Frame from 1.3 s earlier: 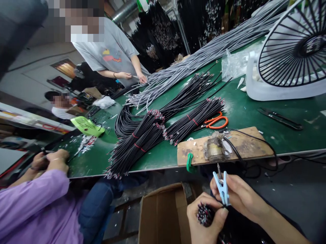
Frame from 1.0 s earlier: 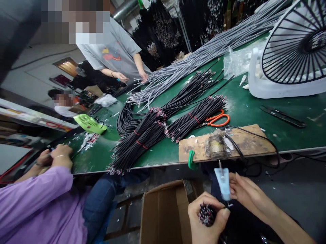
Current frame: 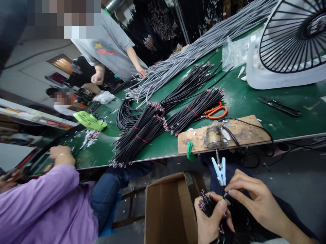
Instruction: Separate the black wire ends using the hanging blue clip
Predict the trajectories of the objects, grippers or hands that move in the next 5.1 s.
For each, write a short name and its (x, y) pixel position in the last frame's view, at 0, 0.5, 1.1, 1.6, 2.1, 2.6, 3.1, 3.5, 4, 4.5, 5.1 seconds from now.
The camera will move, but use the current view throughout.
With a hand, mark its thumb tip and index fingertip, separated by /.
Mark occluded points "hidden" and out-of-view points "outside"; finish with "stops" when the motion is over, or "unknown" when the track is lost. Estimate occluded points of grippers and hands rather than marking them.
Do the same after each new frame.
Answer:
bundle of black wires: (207, 205) (213, 209) (208, 202) (203, 198) (204, 199) (215, 205) (211, 204) (209, 204) (203, 204) (207, 200) (207, 204)
left hand: (223, 200)/(224, 207) (229, 200)/(229, 209) (225, 195)/(227, 204) (224, 192)/(223, 194) (223, 193)/(224, 200) (231, 200)/(224, 203) (226, 202)/(219, 201) (225, 203)/(221, 207) (218, 202)/(219, 212) (222, 202)/(217, 205) (223, 199)/(224, 203)
right hand: (228, 191)/(227, 198) (228, 193)/(230, 201) (228, 192)/(230, 200) (220, 162)/(212, 170) (230, 165)/(223, 171) (226, 192)/(226, 199) (230, 189)/(234, 201) (230, 194)/(229, 202) (230, 185)/(226, 185) (223, 191)/(225, 199) (225, 173)/(227, 181)

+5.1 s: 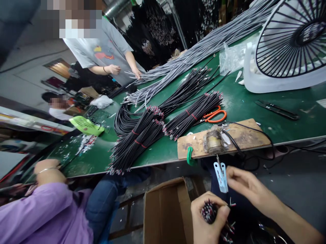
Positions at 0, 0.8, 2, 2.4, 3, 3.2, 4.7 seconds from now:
bundle of black wires: (209, 212) (207, 205) (213, 209) (211, 212) stops
left hand: (226, 206)/(226, 210) (220, 195)/(222, 201) (225, 202)/(222, 207) (225, 206)/(226, 212) (233, 207)/(232, 213) (231, 206)/(230, 210) (222, 203)/(223, 213)
right hand: (226, 178)/(228, 187) (230, 162)/(221, 175) (226, 195)/(225, 206) (223, 199)/(228, 207) (228, 183)/(230, 192) (224, 166)/(214, 177) (230, 201)/(230, 207)

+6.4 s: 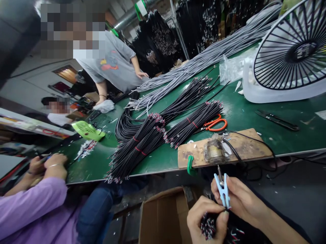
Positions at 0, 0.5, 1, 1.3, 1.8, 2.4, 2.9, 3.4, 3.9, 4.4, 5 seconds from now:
bundle of black wires: (209, 225) (214, 230) (213, 220) (212, 229) (210, 226) (213, 232) (208, 216) (209, 221) (211, 226) (213, 228) (207, 223)
left hand: (227, 211)/(227, 214) (230, 219)/(232, 225) (223, 214)/(216, 215) (227, 224)/(225, 232) (225, 222)/(226, 229) (234, 229)/(231, 229) (224, 208)/(225, 215) unknown
right hand: (223, 177)/(214, 190) (236, 206)/(231, 211) (234, 238)/outside (231, 212)/(225, 216) (229, 212)/(228, 222) (226, 196)/(229, 209) (222, 176)/(215, 193) (231, 195)/(230, 201) (232, 211)/(234, 222) (236, 219)/(236, 226) (223, 176)/(215, 190)

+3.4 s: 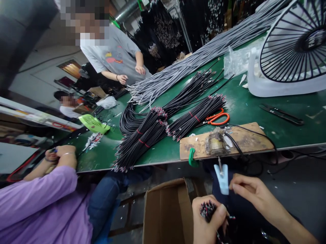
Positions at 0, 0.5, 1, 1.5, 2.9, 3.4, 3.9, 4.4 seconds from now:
bundle of black wires: (208, 208) (210, 212) (212, 214) (206, 209) (210, 214) (215, 221) (217, 216) (209, 218)
right hand: (231, 186)/(229, 192) (231, 200)/(232, 210) (234, 206)/(234, 213) (223, 167)/(215, 180) (228, 197)/(231, 209) (232, 202)/(233, 211) (228, 199)/(232, 210) (226, 174)/(224, 187)

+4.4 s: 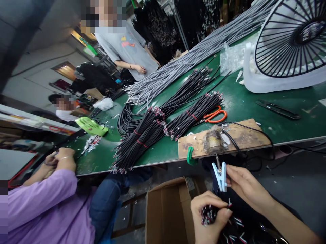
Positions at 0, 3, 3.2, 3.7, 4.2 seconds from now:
bundle of black wires: (209, 215) (212, 215) (206, 216) (211, 209) (201, 211)
left hand: (231, 209)/(229, 208) (233, 214)/(230, 217) (223, 208)/(224, 210) (224, 200)/(224, 206) (220, 202)/(220, 204)
right hand: (224, 171)/(223, 184) (226, 184)/(226, 194) (221, 166)/(215, 180) (223, 188)/(229, 203) (222, 167)/(217, 180)

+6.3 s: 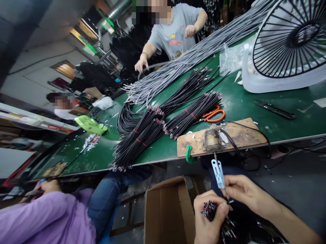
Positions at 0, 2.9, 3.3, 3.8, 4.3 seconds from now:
bundle of black wires: (209, 210) (207, 213) (204, 200) (205, 202) (208, 204)
left hand: (227, 204)/(231, 213) (226, 205)/(225, 209) (221, 192)/(223, 199) (220, 195)/(218, 202) (225, 204)/(220, 204)
right hand: (225, 185)/(226, 196) (222, 179)/(220, 189) (218, 161)/(212, 173) (222, 169)/(218, 175) (221, 192)/(220, 199)

